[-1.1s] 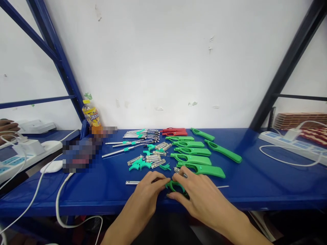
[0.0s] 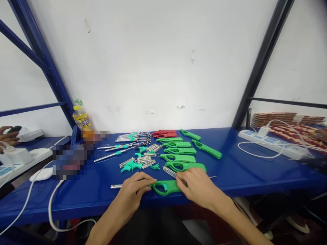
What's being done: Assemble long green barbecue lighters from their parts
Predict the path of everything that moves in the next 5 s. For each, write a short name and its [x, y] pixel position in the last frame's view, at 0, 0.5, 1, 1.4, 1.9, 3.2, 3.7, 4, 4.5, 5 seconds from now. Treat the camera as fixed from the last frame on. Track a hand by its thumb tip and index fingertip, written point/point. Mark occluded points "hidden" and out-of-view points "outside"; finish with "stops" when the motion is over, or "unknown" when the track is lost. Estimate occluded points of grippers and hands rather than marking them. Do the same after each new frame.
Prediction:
long green barbecue lighter: [161, 187] [160, 185] [159, 185] [161, 189] [166, 193] [165, 188] [166, 187] [166, 189] [165, 189] [161, 187]
left hand: [149, 183]/[160, 182] [146, 181]/[149, 184] [146, 182]/[150, 182] [146, 186]/[154, 182] [146, 188]/[156, 191] [151, 181]/[162, 178] [154, 184]/[158, 171] [151, 193]/[157, 188] [152, 189]/[153, 193] [141, 186]/[154, 180]
right hand: [179, 176]/[185, 188] [177, 175]/[184, 188] [174, 192]/[177, 182] [175, 194]/[182, 189] [179, 201]/[184, 196] [178, 203]/[183, 189] [179, 196]/[183, 188] [185, 193]/[183, 181] [183, 192]/[177, 180] [178, 194]/[173, 178]

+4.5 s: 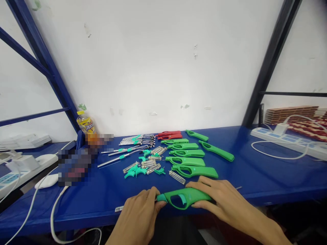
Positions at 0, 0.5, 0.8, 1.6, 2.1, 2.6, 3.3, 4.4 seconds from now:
long green barbecue lighter: [173, 199] [168, 196] [169, 197] [170, 198] [170, 199] [167, 194] [167, 193] [167, 195]
left hand: [158, 199]/[159, 204] [147, 196]/[160, 188] [144, 201]/[160, 194] [153, 195]/[161, 198] [152, 194]/[163, 190] [152, 191]/[163, 186] [158, 195]/[168, 184] [163, 202]/[174, 186]
right hand: [193, 203]/[185, 188] [187, 205]/[181, 186] [185, 207]/[180, 189] [184, 206]/[182, 195] [186, 207]/[183, 195] [187, 208]/[188, 201] [186, 201]/[184, 192] [187, 191]/[181, 185]

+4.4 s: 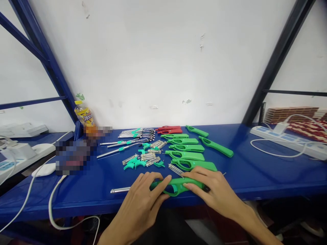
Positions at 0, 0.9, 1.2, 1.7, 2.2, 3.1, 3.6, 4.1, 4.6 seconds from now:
long green barbecue lighter: [166, 186] [159, 186] [156, 183] [157, 184] [157, 183] [159, 183] [158, 183] [154, 180] [154, 181]
thin red-handled screwdriver: hidden hidden [199, 142] hidden hidden hidden hidden hidden [214, 155]
left hand: [162, 193]/[173, 178] [147, 183]/[164, 174] [146, 180]/[163, 172] [159, 184]/[164, 171] [158, 183]/[164, 172] [157, 185]/[163, 172] [161, 187]/[164, 173] [160, 184]/[164, 173] [161, 184]/[164, 173]
right hand: [186, 183]/[180, 177] [192, 170]/[189, 171] [169, 158]/[167, 157] [163, 159]/[162, 161] [164, 158]/[163, 157] [166, 158]/[165, 160] [164, 153]/[165, 157] [174, 166]/[180, 172] [181, 171]/[189, 177]

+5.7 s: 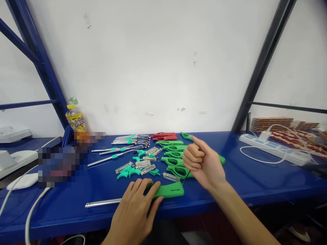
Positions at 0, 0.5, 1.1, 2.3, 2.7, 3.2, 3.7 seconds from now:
thin red-handled screwdriver: [189, 171] [187, 171] [188, 174] [182, 167] [189, 171] [190, 172] [186, 167]
right hand: [191, 136]/[205, 157] [189, 138]/[202, 160] [187, 142]/[202, 164] [178, 150]/[182, 173] [190, 160]/[180, 166] [188, 164]/[178, 164] [187, 155]/[177, 158]

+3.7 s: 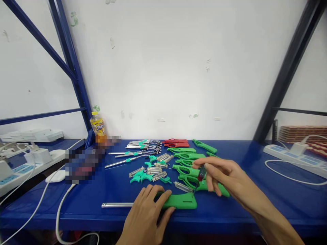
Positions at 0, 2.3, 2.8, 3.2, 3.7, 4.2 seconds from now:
thin red-handled screwdriver: [200, 178] [195, 176] [195, 174] [197, 175] [197, 172] [199, 174]
right hand: [201, 165]/[190, 167] [197, 167]/[194, 163] [199, 166]/[193, 162] [197, 168]/[195, 164] [198, 164]/[191, 159] [196, 166]/[190, 163]

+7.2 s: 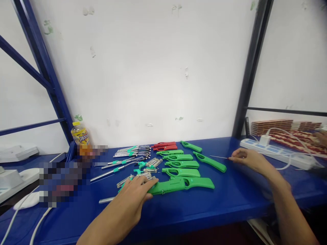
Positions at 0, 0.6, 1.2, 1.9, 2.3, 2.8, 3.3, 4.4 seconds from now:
long green barbecue lighter: [155, 189] [162, 177] [174, 161] [173, 158] [168, 160] [169, 158] [162, 164] [120, 159]
thin red-handled screwdriver: [230, 159] [224, 165] stops
left hand: [144, 195]/[159, 183] [149, 181]/[169, 169] [152, 179]/[169, 172] [152, 181]/[161, 187] [160, 189]/[169, 199] [155, 181]/[166, 187] [170, 169]/[166, 164] [124, 156]/[124, 159]
right hand: [225, 155]/[235, 158] [169, 201]/[174, 190] [183, 180]/[177, 169] [184, 177]/[180, 167] [181, 182]/[173, 168] [179, 179]/[173, 166] [166, 183]/[163, 158] [174, 165]/[172, 154]

